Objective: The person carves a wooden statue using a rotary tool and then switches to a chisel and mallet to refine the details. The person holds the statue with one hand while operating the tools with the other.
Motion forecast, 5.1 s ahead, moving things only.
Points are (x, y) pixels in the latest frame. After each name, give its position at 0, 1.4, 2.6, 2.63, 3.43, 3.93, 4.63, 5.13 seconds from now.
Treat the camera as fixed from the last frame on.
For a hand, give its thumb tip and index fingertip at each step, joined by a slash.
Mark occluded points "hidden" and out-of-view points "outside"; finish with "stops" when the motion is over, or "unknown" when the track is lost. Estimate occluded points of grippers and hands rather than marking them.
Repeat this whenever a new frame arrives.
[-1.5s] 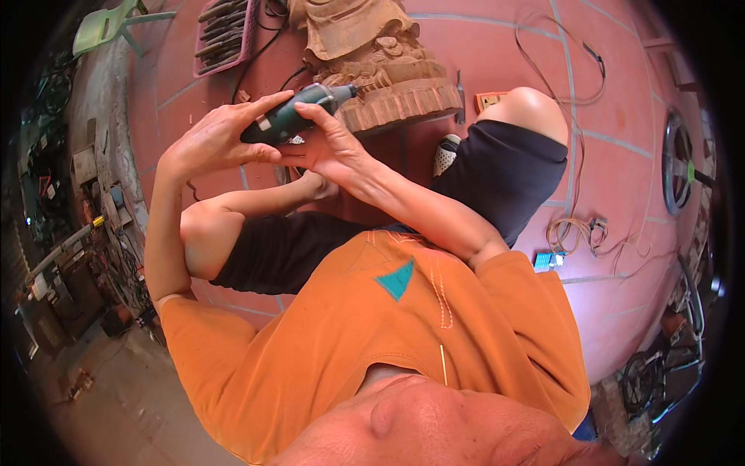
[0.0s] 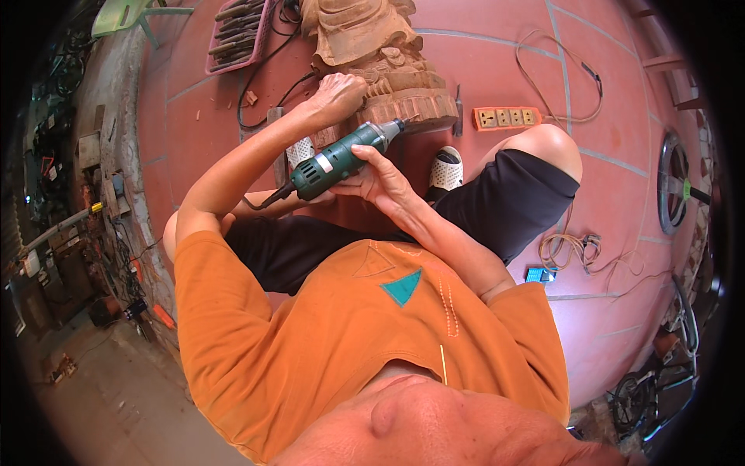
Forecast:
green rotary tool: (341, 160) (338, 157) (331, 153) (329, 149) (290, 122) stops
left hand: (356, 100)/(348, 94) (327, 84)/(329, 79) (308, 194)/(330, 133) (305, 192)/(327, 129) (263, 158)/(284, 102) stops
right hand: (355, 147)/(337, 149) (355, 144)/(338, 147) (349, 143)/(331, 143) (344, 140)/(326, 140) (300, 105)/(281, 110) (302, 103)/(284, 106) (302, 106)/(284, 110) (303, 109)/(286, 112)

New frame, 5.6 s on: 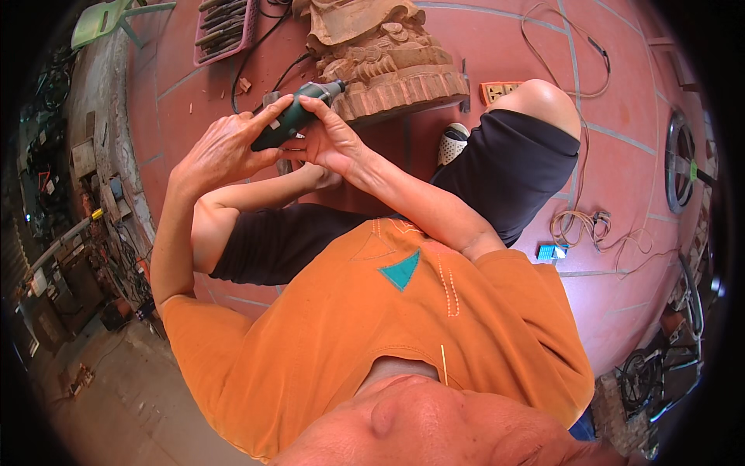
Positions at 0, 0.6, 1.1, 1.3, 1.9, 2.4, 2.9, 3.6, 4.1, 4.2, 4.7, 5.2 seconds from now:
left hand: (269, 150)/(290, 93) (268, 149)/(287, 93) (265, 149)/(285, 92) (265, 149)/(286, 93) (263, 145)/(285, 88) (263, 139)/(286, 82) (266, 141)/(288, 85) (265, 140)/(287, 81) (269, 135)/(293, 77) (268, 137)/(293, 78) (268, 144)/(292, 86) (273, 147)/(295, 89)
right hand: (303, 100)/(284, 102) (304, 98)/(283, 103) (301, 98)/(281, 100) (301, 99)/(282, 102) (302, 92)/(280, 98) (301, 86)/(281, 92) (303, 88)/(282, 95) (303, 88)/(284, 92) (307, 84)/(285, 88) (307, 85)/(286, 89) (307, 92)/(286, 96) (310, 95)/(289, 100)

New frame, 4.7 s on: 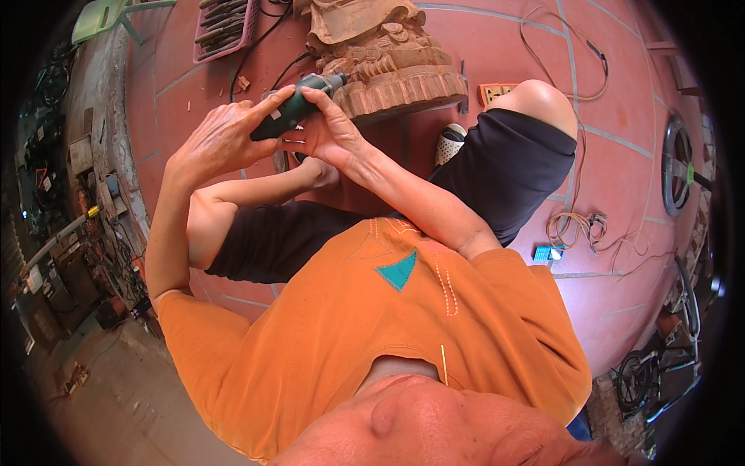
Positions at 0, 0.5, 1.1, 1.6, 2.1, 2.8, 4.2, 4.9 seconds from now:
left hand: (266, 141)/(292, 83) (271, 143)/(295, 86) (271, 146)/(299, 88) (271, 144)/(303, 86) (256, 141)/(297, 84) (258, 127)/(300, 69) (264, 128)/(307, 73) (263, 134)/(305, 78)
right hand: (306, 89)/(285, 93) (309, 92)/(287, 97) (313, 95)/(290, 99) (316, 92)/(292, 96) (314, 86)/(289, 92) (317, 69)/(289, 77) (321, 71)/(296, 81) (321, 76)/(293, 86)

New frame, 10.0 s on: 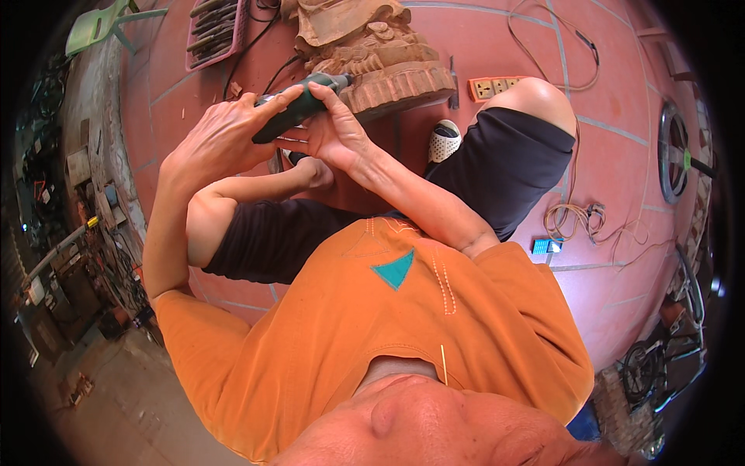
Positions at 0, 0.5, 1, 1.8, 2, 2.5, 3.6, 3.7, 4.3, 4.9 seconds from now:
green rotary tool: (297, 108) (299, 96) (299, 94) (302, 99) (301, 100) (303, 103) (301, 110) (301, 110) (304, 93) (305, 90)
left hand: (260, 140)/(301, 83) (260, 128)/(304, 72) (261, 125)/(305, 69) (264, 132)/(308, 75) (264, 134)/(308, 76) (265, 136)/(308, 78) (263, 142)/(307, 83) (262, 143)/(306, 84) (266, 125)/(310, 68) (269, 121)/(314, 65)
right hand: (314, 82)/(290, 92) (320, 71)/(293, 80) (319, 69)/(292, 79) (320, 73)/(294, 81) (320, 75)/(291, 84) (321, 76)/(292, 85) (321, 83)/(294, 91) (321, 84)/(294, 92) (325, 67)/(299, 77) (327, 64)/(296, 73)

